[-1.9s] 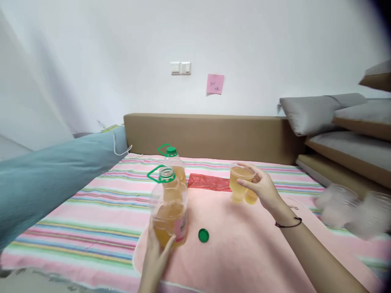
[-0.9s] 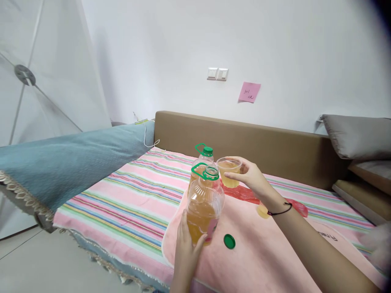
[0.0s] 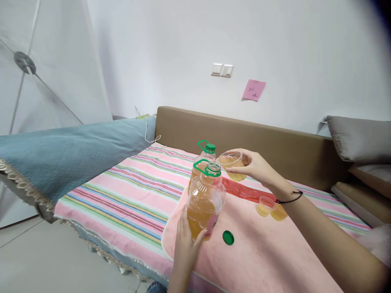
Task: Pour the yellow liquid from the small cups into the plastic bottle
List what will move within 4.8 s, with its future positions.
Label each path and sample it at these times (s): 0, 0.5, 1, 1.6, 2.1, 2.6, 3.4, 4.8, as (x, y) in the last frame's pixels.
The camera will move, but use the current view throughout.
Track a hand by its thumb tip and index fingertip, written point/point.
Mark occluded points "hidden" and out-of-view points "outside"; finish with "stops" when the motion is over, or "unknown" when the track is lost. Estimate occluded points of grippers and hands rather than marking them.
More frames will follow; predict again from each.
small clear plastic cup: (234, 165) (234, 163) (234, 162) (233, 161) (232, 159) (232, 157) (229, 154) (228, 156)
right hand: (225, 169)/(224, 157) (227, 169)/(224, 155) (226, 170)/(223, 155) (226, 169)/(223, 155) (225, 168)/(222, 155) (225, 168)/(220, 155) (225, 167)/(219, 155) (234, 154)/(214, 162)

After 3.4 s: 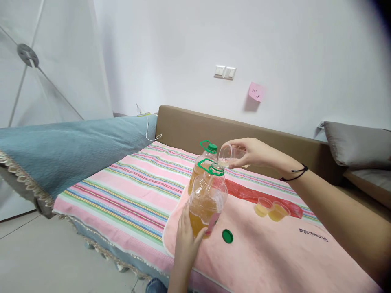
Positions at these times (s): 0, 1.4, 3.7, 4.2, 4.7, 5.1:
small clear plastic cup: (279, 212) (279, 212) (277, 206) (281, 209) (290, 193) (245, 172)
right hand: (229, 166)/(222, 154) (237, 153)/(217, 161) (282, 209)/(285, 203) (280, 207)/(283, 203) (290, 193)/(290, 180) (244, 177)/(242, 159)

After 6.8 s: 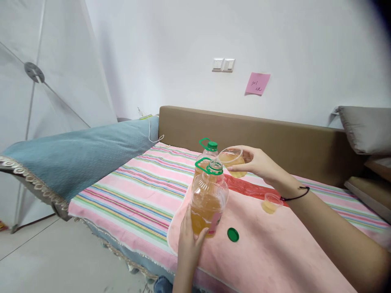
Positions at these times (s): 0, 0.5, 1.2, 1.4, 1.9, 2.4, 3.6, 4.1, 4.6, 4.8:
small clear plastic cup: (235, 162) (235, 161) (235, 161) (234, 160) (234, 159) (234, 158) (232, 156) stops

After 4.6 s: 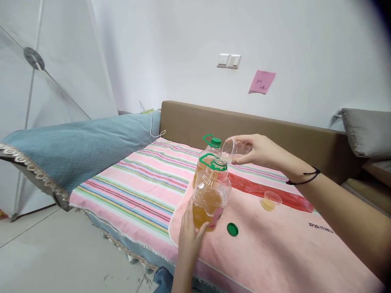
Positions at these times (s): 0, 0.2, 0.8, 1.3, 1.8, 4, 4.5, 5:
small clear plastic cup: (236, 150) (236, 150) (232, 147) (226, 146) (227, 150) outside hidden hidden
small clear plastic cup: (271, 201) (271, 201) (271, 201) (271, 201) (271, 201) (271, 201) (271, 201) (264, 189)
right hand: (231, 160)/(225, 148) (231, 159)/(224, 148) (234, 158)/(221, 150) (230, 155)/(215, 148) (230, 149)/(213, 154) outside (280, 204)/(283, 195) (263, 191)/(265, 182)

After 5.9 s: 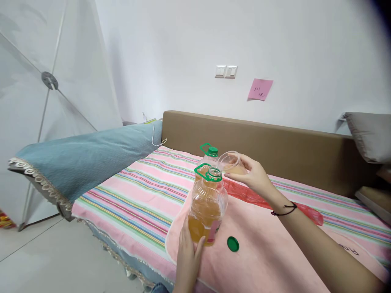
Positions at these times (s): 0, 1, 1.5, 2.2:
right hand: (224, 173)/(226, 156) (227, 171)/(223, 155) (227, 170)/(222, 155) (226, 168)/(218, 155)

